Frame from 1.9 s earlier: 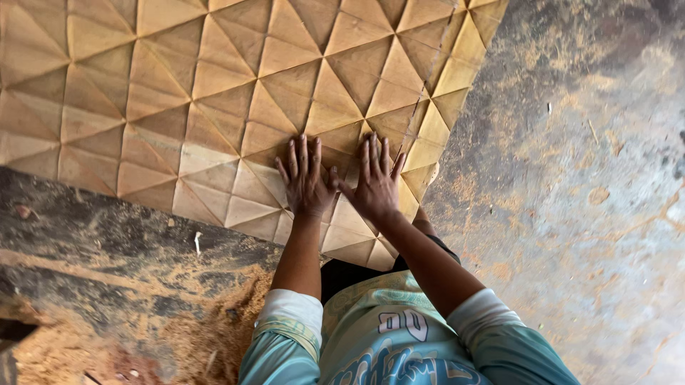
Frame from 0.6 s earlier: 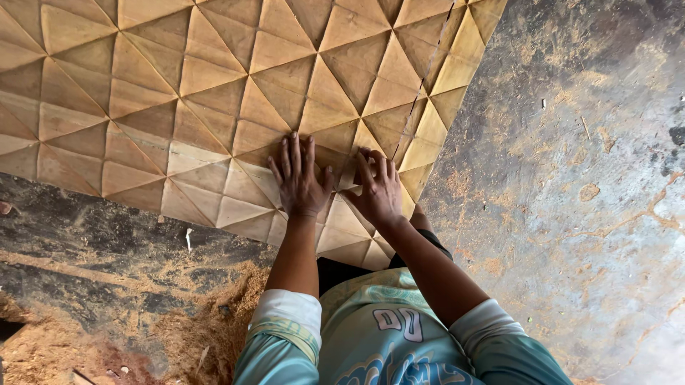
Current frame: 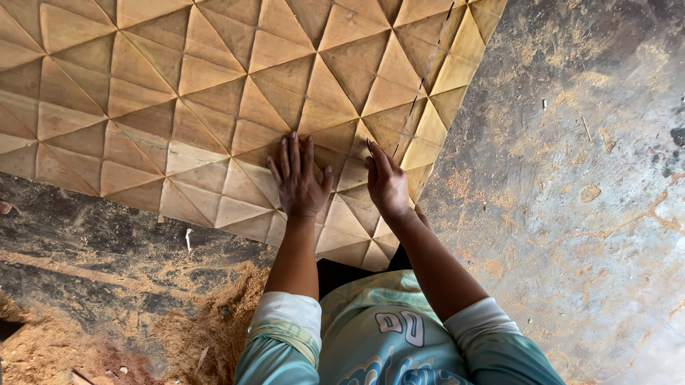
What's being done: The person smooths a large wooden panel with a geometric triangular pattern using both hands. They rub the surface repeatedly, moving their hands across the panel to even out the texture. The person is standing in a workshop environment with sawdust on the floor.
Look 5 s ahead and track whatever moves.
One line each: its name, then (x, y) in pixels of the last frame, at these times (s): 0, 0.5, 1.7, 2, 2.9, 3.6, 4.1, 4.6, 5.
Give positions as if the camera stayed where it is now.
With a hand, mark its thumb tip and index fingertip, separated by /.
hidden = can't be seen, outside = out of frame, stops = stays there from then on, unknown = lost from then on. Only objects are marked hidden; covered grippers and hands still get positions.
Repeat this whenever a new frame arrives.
right hand: (369, 156)/(372, 141) (364, 164)/(364, 143) (378, 167)/(365, 135) (376, 163)/(365, 132) (375, 162)/(366, 137) (376, 161)/(365, 133) (375, 168)/(368, 137) stops

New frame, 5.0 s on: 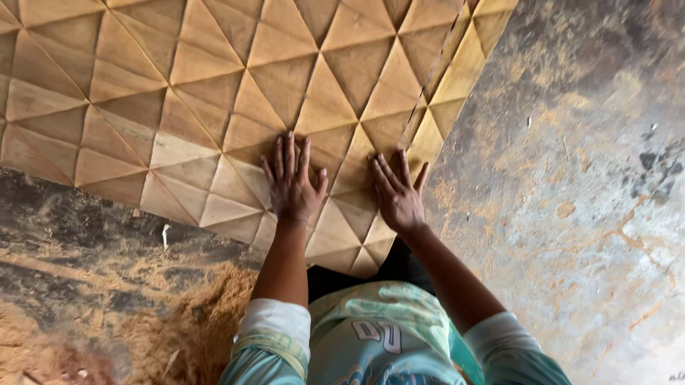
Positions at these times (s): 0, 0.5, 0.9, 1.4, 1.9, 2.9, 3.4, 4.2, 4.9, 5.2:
small folded piece of brown sandpaper: hidden hidden hidden hidden (385, 148) (373, 164) stops
left hand: (323, 163)/(306, 129) (324, 165)/(306, 130) (324, 166)/(306, 131) (323, 165)/(306, 131) (322, 162)/(303, 130) (307, 236)/(319, 216) (314, 233)/(323, 228) (331, 237)/(330, 229) (328, 236)/(327, 227) (335, 236)/(332, 228)
right hand: (370, 171)/(370, 143) (376, 164)/(366, 136) (373, 165)/(367, 137) (381, 175)/(364, 156) (401, 159)/(384, 142) (383, 171)/(367, 160) stops

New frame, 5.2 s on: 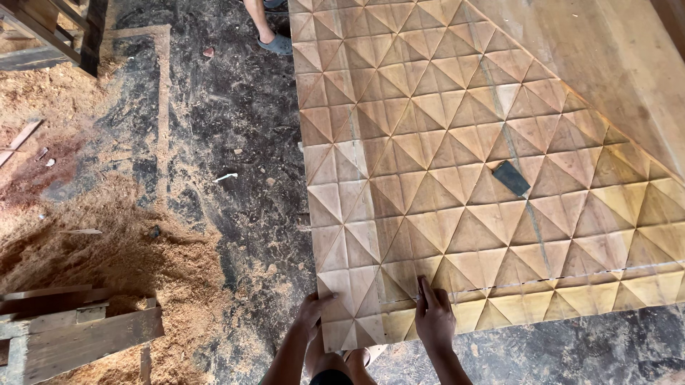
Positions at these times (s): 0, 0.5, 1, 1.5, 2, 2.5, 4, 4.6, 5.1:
left hand: (336, 296)/(334, 293) (331, 266)/(306, 244) (380, 253)/(360, 226) stops
right hand: (421, 297)/(423, 279) (423, 296)/(427, 280) (425, 303)/(426, 282) (404, 293)/(421, 269) (399, 294)/(424, 268) (399, 283)/(433, 266) (401, 277)/(437, 263) stops

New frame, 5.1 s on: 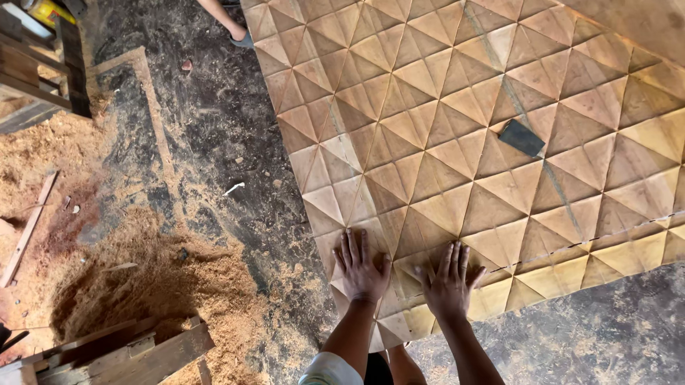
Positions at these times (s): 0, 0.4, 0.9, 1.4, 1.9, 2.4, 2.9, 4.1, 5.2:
right hand: (418, 275)/(452, 251) (417, 273)/(452, 251) (414, 276)/(449, 250) (419, 277)/(452, 251) (429, 283)/(445, 255) (440, 284)/(436, 259) (425, 301)/(435, 266) (423, 286)/(441, 257) (426, 297)/(438, 262)

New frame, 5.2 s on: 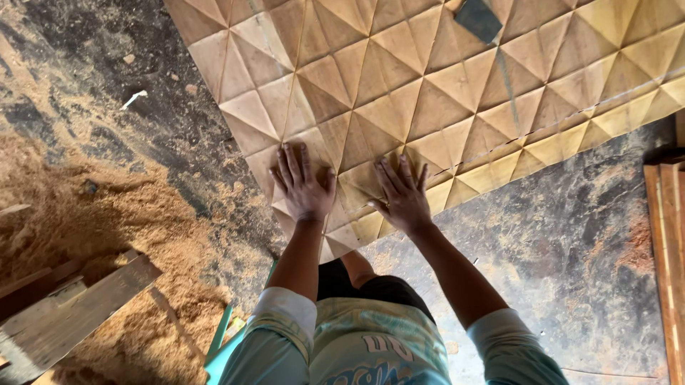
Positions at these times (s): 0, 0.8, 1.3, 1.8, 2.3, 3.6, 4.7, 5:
small folded piece of brown sandpaper: hidden hidden hidden hidden hidden (397, 164) (397, 179) (395, 160)
left hand: (332, 169)/(301, 143) (332, 166)/(302, 140) (332, 166)/(302, 142) (332, 167)/(302, 142) (332, 166)/(303, 141) (333, 167)/(303, 143) (386, 148)/(403, 120) (381, 150)/(403, 119)
right hand: (371, 207)/(382, 171) (369, 202)/(389, 166) (367, 202)/(392, 169) (364, 193)/(396, 163) (364, 197)/(396, 166) (385, 189)/(395, 167) (392, 187)/(398, 177) (381, 172)/(399, 159)

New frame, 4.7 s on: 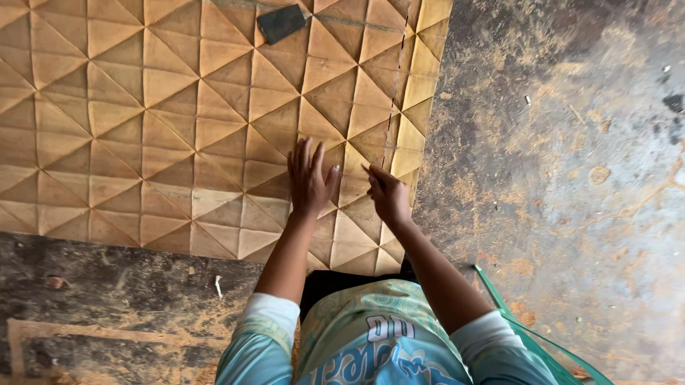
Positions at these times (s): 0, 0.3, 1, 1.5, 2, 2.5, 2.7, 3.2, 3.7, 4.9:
small folded piece of brown sandpaper: (367, 170) (350, 164) hidden hidden hidden hidden hidden hidden hidden (389, 171)
right hand: (370, 179)/(367, 167) (353, 180)/(351, 160) (343, 187)/(352, 158) (339, 182)/(350, 158) (343, 182)/(349, 157) (345, 186)/(349, 159) (343, 184)/(348, 156) (342, 179)/(345, 152) (339, 177)/(341, 150) (394, 171)/(394, 162)

